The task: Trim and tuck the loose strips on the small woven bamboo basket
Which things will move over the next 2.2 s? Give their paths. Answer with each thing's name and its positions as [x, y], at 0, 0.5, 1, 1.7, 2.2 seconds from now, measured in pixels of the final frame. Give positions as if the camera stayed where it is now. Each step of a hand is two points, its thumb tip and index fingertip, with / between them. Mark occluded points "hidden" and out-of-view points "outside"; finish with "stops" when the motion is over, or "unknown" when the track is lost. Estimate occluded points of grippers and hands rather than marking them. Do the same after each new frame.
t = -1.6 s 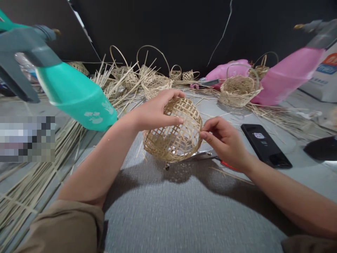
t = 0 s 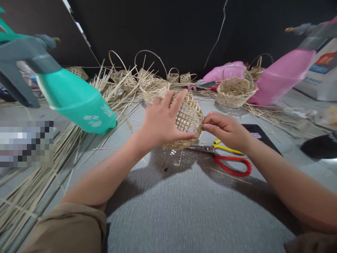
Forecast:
left hand: [200, 138]/[185, 91] [204, 140]/[189, 94] [202, 140]/[193, 96] [186, 124]/[186, 97] [186, 124]/[187, 97]
right hand: [202, 126]/[206, 132] [197, 121]/[201, 103] [194, 123]/[194, 101] [199, 120]/[192, 120] [194, 118]/[198, 111]

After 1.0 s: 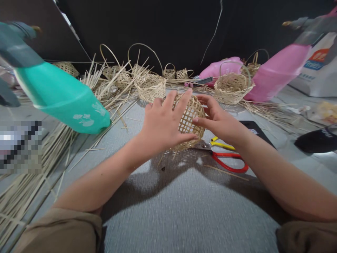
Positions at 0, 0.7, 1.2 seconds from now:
small woven bamboo basket: [182, 122] [173, 123] [174, 123]
left hand: [200, 138]/[190, 92] [182, 123]/[183, 93] [183, 122]/[184, 94]
right hand: [191, 121]/[191, 98] [196, 118]/[189, 118] [191, 116]/[195, 108]

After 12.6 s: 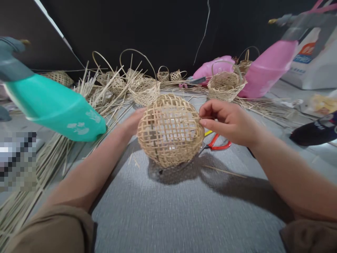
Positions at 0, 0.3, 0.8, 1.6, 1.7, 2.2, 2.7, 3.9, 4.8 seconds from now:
small woven bamboo basket: [171, 131] [176, 129] [162, 147] [164, 148] [164, 148] [165, 148] [166, 149] [162, 146] [165, 155]
left hand: [151, 97]/[158, 104] [185, 153]/[179, 96] [181, 163]/[176, 117] [184, 165]/[176, 119] [183, 165]/[175, 118] [183, 163]/[176, 119] [183, 165]/[177, 121] [180, 165]/[172, 113] [186, 162]/[176, 125]
right hand: [198, 124]/[200, 121] [195, 121]/[197, 124] [194, 141]/[175, 134] [195, 141]/[172, 137] [194, 140]/[172, 136] [196, 140]/[176, 137] [197, 141]/[177, 137] [189, 138]/[195, 144] [187, 138]/[195, 143]

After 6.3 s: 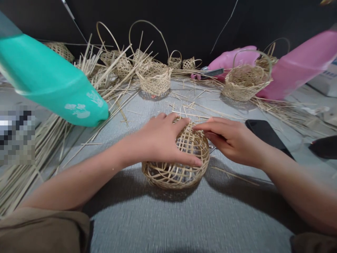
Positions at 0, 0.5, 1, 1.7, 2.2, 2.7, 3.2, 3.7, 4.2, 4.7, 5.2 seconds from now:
small woven bamboo basket: [176, 155] [176, 155] [176, 155] [178, 150] [183, 157] [184, 151] [179, 129] stops
left hand: [202, 165]/[190, 123] [202, 166]/[190, 122] [201, 168]/[190, 123] [200, 171]/[188, 112] unknown
right hand: [206, 135]/[190, 133] [204, 138]/[190, 142] [205, 135]/[190, 145] [209, 135]/[217, 146] [206, 136]/[218, 145] [210, 135]/[212, 139] [207, 121]/[212, 127] [205, 119]/[208, 119] [194, 107]/[190, 112] [198, 111]/[197, 122] [195, 107]/[192, 113]

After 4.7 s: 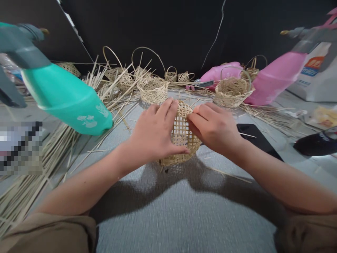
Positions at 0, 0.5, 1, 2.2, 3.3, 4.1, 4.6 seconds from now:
left hand: [196, 152]/[182, 102] [193, 152]/[179, 102] [191, 154]/[179, 103] [193, 152]/[180, 105] [192, 152]/[180, 104] [193, 154]/[181, 105] [188, 148]/[186, 102]
right hand: [191, 117]/[191, 127] [188, 115]/[186, 119] [186, 115]/[192, 121] [191, 123]/[189, 117] [184, 120]/[182, 105] [186, 120]/[181, 104] [191, 124]/[181, 101]

